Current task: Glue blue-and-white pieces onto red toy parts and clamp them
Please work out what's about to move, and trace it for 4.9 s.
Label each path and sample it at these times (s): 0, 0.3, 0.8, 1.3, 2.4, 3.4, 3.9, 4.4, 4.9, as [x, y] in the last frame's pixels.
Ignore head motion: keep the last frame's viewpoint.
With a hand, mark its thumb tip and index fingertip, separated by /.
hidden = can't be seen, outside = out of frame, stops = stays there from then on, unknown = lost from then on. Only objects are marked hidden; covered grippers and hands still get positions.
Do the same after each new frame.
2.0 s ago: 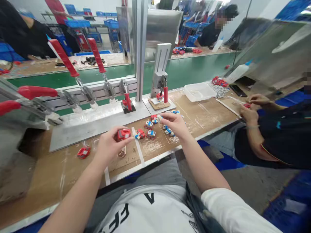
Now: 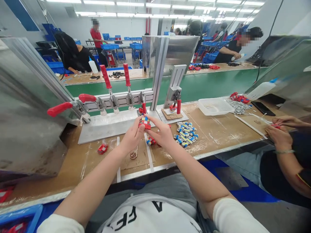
red toy part: [144, 124] [143, 122] [135, 117] [135, 118] [142, 110] stops
red-handled toggle clamp lever: [144, 107] [144, 107] [148, 105] [149, 89] [148, 91] [146, 108] stops
right hand: [145, 130]/[143, 117] [142, 125]/[143, 118] [150, 97]/[152, 103] [151, 93]/[148, 90] [148, 80]/[145, 89] [144, 110]/[145, 111] [143, 116]/[144, 115] [144, 113]/[146, 115] [143, 112]/[147, 116]

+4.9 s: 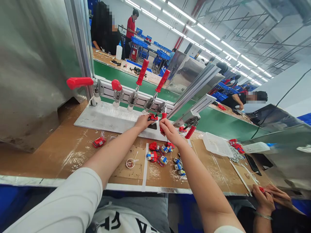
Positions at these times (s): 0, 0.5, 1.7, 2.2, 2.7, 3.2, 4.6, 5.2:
red toy part: [99, 142] [99, 142] [99, 142] [100, 143] [127, 138] [132, 141] [134, 142] [134, 134]
thin glue stick: hidden hidden hidden [137, 156] [133, 155] [142, 148] [141, 146] hidden
left hand: [153, 121]/[153, 116] [153, 121]/[153, 116] [152, 125]/[153, 118] [100, 150]/[97, 142] [129, 143]/[128, 135] [136, 148]/[135, 139] [137, 149]/[137, 140] [138, 138]/[134, 124]
right hand: [160, 123]/[160, 127] [161, 124]/[161, 127] [155, 126]/[153, 123] [138, 159]/[144, 164] [133, 159]/[137, 164] [145, 145]/[150, 154] [143, 145]/[146, 155] [178, 160]/[179, 158]

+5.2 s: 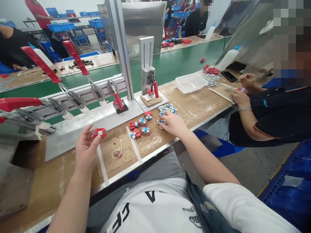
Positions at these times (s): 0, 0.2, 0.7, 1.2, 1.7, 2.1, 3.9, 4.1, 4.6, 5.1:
red toy part: [99, 133] [114, 131] [140, 127] [139, 133] [139, 143] [145, 128] [108, 125] [113, 129] [147, 94] [149, 91]
blue-and-white piece: [161, 122] [159, 121] [149, 124] [151, 127] [145, 138] [141, 123] hidden hidden hidden hidden
red-handled upright press lever: [156, 89] [156, 89] [156, 89] [156, 89] [156, 89] [156, 89] hidden [152, 46] stops
assembled red and blue toy: [151, 93] [151, 93] [151, 93] [151, 93] [151, 93] [151, 93] [151, 93] [151, 93] [151, 90] [181, 104]
left hand: [102, 135]/[93, 125] [115, 133]/[110, 124] [140, 131]/[137, 121] [137, 131]/[139, 125] [137, 133]/[143, 140] [145, 127]/[143, 120] [120, 130]/[115, 123] [119, 133]/[113, 127] [151, 99]/[146, 96] [152, 95]/[149, 91]
right hand: [158, 123]/[159, 121] [158, 123]/[160, 123] [152, 121]/[148, 121] [153, 132]/[147, 127] [150, 140]/[140, 137] [144, 134]/[144, 116] unknown

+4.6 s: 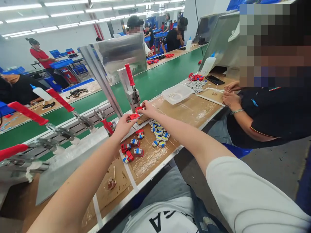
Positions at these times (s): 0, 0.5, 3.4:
red toy part: [134, 116] [138, 110] [139, 113]
assembled red and blue toy: [139, 109] [170, 117] hidden
left hand: [138, 120]/[134, 118] [141, 113]/[139, 111] [82, 200]/[84, 203]
right hand: [137, 111]/[142, 106] [165, 110]/[171, 112] [138, 124]/[136, 119]

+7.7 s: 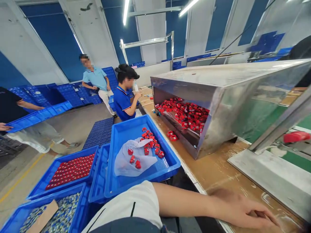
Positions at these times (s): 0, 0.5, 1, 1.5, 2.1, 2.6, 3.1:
left hand: outside/[281, 226] [280, 232]/[281, 224] [257, 207]/[261, 211] [277, 212]/[267, 198] outside/[309, 231] unknown

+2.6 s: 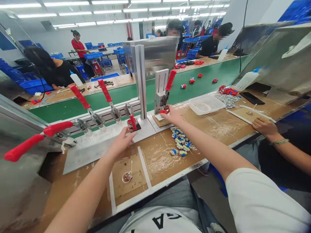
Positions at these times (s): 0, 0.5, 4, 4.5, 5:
red toy part: [164, 112] [167, 123] hidden hidden hidden
red-handled toggle clamp lever: [133, 122] [131, 109] [128, 106] stops
red-handled upright press lever: [171, 80] [170, 114] [161, 119] stops
left hand: [135, 134]/[133, 131] [124, 101]/[135, 106] [108, 167]/[107, 177] outside outside
right hand: [163, 114]/[165, 110] [166, 120]/[166, 120] unknown

